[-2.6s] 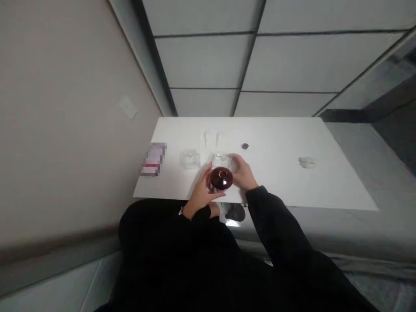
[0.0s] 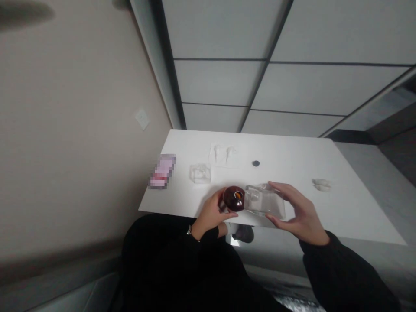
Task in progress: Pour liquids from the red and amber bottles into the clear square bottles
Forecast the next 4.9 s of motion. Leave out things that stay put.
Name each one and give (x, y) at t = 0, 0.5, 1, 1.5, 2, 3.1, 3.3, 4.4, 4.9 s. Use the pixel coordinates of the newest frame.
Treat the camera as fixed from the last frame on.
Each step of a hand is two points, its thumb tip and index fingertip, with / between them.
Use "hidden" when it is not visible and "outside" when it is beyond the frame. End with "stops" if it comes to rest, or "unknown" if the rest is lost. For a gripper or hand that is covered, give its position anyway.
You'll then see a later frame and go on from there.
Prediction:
right hand: (266, 211)/(266, 185) (263, 211)/(262, 182) (264, 211)/(260, 181) (263, 209)/(257, 181) (264, 209)/(255, 182) (266, 208)/(255, 181) (266, 208)/(255, 181) (264, 208)/(253, 183) (265, 207)/(251, 182)

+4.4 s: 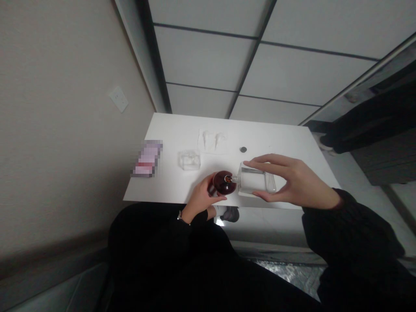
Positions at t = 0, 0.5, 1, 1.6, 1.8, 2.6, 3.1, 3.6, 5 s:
clear square bottle: (256, 179) (256, 180) (255, 179) (252, 179) (251, 179) (246, 180) (243, 178) (241, 177) (232, 174)
right hand: (252, 188)/(242, 165) (252, 187)/(241, 165) (251, 187)/(239, 165) (248, 185)/(237, 165) (246, 185)/(236, 165) (242, 184)/(234, 165) (239, 184)/(233, 168) (236, 184)/(231, 167) (223, 182)/(228, 165)

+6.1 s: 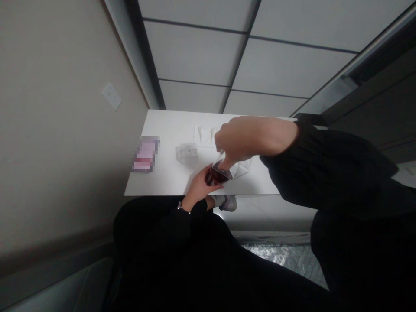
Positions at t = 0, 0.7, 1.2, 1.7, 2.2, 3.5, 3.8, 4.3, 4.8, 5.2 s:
dark red amber bottle: (216, 176) (216, 176) (216, 176) (218, 174) (217, 173) (216, 174) (219, 174) (220, 175) (233, 165) (237, 150)
clear square bottle: (225, 161) (224, 161) (224, 161) (232, 161) (251, 165) (203, 154) stops
small dark bottle cap: (237, 141) (237, 141) (237, 141) (237, 141) (237, 141) (237, 141) (237, 141) (237, 141) (249, 137) (264, 134)
left hand: (223, 187)/(218, 170) (224, 186)/(218, 169) (224, 186)/(218, 169) (224, 186)/(219, 167) (222, 187)/(216, 166) (221, 188)/(213, 168) (222, 188)/(214, 166) (219, 186)/(213, 166) (231, 179)/(225, 165) (236, 165)/(231, 151)
right hand: (222, 169)/(226, 158) (222, 167)/(226, 159) (220, 170)/(223, 159) (224, 167)/(224, 153) (248, 176)/(240, 148) (210, 162)/(208, 145) (211, 163)/(215, 141) (239, 148)/(236, 145) (241, 137)/(242, 136) (260, 136)/(260, 133)

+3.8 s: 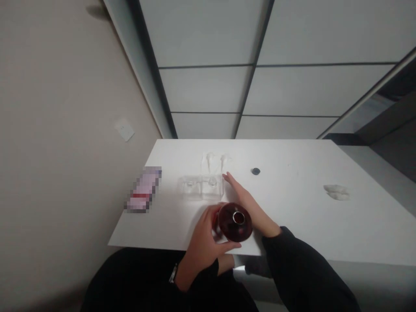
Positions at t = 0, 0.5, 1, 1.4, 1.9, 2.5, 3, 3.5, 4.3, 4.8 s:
dark red amber bottle: (233, 223) (235, 222) (253, 207) (258, 184) (259, 187) (259, 187) (263, 194) (255, 216) stops
clear square bottle: (190, 187) (190, 187) (190, 187) (190, 187) (188, 188) (185, 206) (216, 219) (221, 219) stops
small dark bottle cap: (255, 171) (255, 171) (272, 167) (295, 164) (279, 181) hidden hidden (272, 186) stops
left hand: (240, 246)/(226, 209) (234, 240)/(225, 207) (253, 228)/(243, 206) (259, 205)/(249, 186) (196, 198)/(180, 170) (189, 220)/(181, 193) (216, 238)/(212, 206) (218, 238)/(214, 208) stops
right hand: (223, 201)/(227, 173) (260, 184)/(255, 179) (262, 167)/(262, 166) (291, 168)/(289, 163) (271, 181)/(268, 177) (286, 194)/(278, 172) (252, 202)/(265, 179) (248, 227)/(254, 198) (251, 218)/(247, 199) (253, 217)/(244, 202)

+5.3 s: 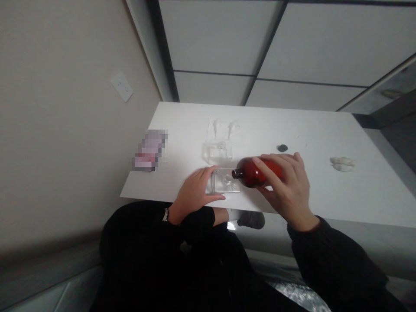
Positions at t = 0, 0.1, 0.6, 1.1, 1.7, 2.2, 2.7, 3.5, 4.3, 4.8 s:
dark red amber bottle: (259, 172) (259, 172) (262, 172) (264, 171) (266, 169) (270, 167) (274, 165) (279, 162) (285, 160) (289, 157)
right hand: (258, 175)/(255, 157) (259, 174)/(254, 158) (260, 175)/(256, 159) (261, 173)/(258, 159) (264, 171)/(258, 157) (265, 170)/(259, 155) (266, 168)/(263, 154) (272, 166)/(267, 154) (277, 165)/(262, 152) (279, 164)/(264, 152)

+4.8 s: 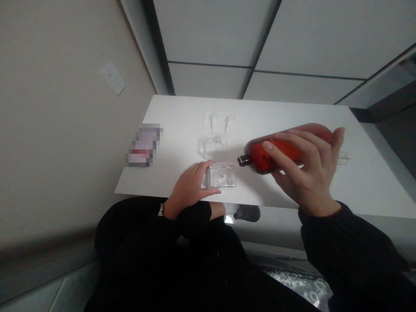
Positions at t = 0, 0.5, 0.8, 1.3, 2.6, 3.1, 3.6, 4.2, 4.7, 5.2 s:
dark red amber bottle: (286, 150) (289, 149) (289, 149) (257, 163) (331, 191) (313, 181) (281, 160) (281, 155) (281, 155) (284, 153)
clear square bottle: (213, 144) (213, 144) (213, 144) (213, 144) (213, 144) (231, 158) (240, 168) stops
clear square bottle: (222, 174) (222, 175) (222, 175) (222, 173) (200, 140) (217, 155) (215, 166) stops
left hand: (218, 191)/(215, 164) (218, 190)/(215, 164) (219, 189)/(216, 164) (218, 190)/(215, 163) (210, 157)/(206, 120) (224, 170)/(227, 136) (218, 186)/(208, 137) (211, 181)/(208, 158) stops
right hand: (276, 157)/(260, 144) (276, 157)/(257, 145) (276, 156)/(262, 145) (252, 168)/(259, 144) (304, 197)/(339, 172) (289, 190)/(326, 162) (277, 166)/(288, 141) (274, 161)/(272, 141) (278, 160)/(271, 142) (280, 157)/(272, 141)

